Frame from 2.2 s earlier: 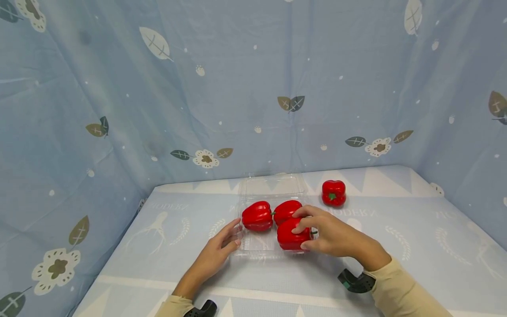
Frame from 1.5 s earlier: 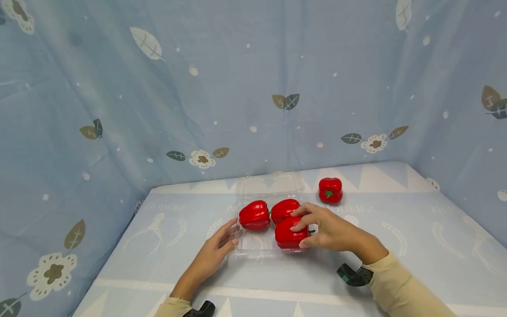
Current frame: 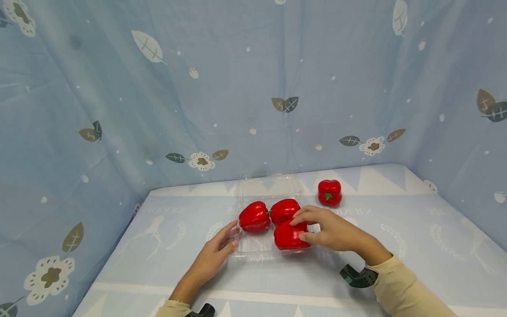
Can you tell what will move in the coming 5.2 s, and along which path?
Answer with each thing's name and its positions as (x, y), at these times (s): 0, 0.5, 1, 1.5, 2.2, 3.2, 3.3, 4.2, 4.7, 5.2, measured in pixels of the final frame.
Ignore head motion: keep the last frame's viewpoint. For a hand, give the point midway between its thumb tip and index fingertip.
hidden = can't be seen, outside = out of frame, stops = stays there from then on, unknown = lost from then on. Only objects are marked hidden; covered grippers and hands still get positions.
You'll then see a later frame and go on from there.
right hand: (293, 233) (293, 228) (292, 228) (291, 237) (291, 237) (293, 234) (294, 232) (326, 202) (341, 195) (338, 187)

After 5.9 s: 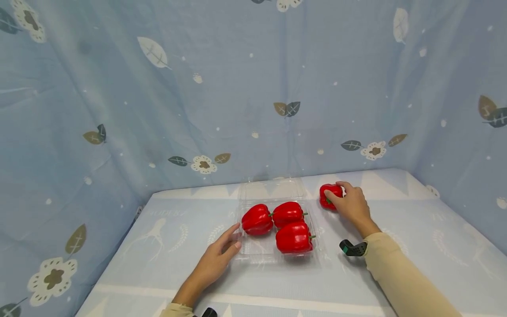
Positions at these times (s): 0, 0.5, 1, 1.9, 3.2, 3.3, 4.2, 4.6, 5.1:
red bell pepper: (331, 196) (332, 197) (333, 197) (335, 194) (318, 195) (317, 195) (303, 193) (290, 194) (276, 204)
right hand: (331, 187) (331, 190) (333, 193) (335, 186) (315, 187) (315, 187) (306, 184) (292, 187) (275, 199)

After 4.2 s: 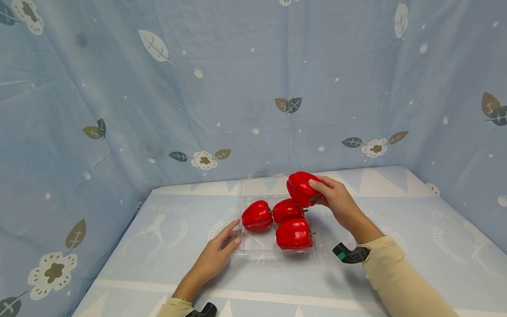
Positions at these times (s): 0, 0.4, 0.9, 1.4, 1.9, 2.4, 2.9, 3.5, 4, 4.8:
red bell pepper: (304, 189) (291, 190) (277, 201) (271, 212) (264, 218) (261, 225) (258, 233) (257, 237) stops
right hand: (307, 181) (292, 184) (276, 195) (265, 209) (259, 219) (255, 228) (253, 238) (253, 241) stops

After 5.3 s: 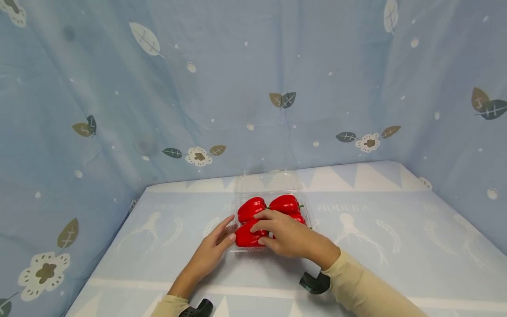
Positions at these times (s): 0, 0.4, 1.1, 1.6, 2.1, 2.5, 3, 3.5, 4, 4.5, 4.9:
right hand: (253, 240) (253, 238) (256, 234) (255, 234) (260, 222) (275, 205) (298, 189) (305, 185) (306, 186) (298, 187) (296, 186)

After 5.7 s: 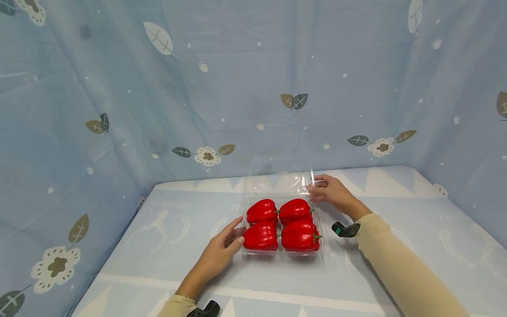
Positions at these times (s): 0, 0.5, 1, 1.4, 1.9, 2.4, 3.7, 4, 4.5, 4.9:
right hand: (308, 185) (307, 182) (308, 179) (310, 175) (312, 164) (315, 155) (316, 193) (314, 209) (314, 221) (314, 226)

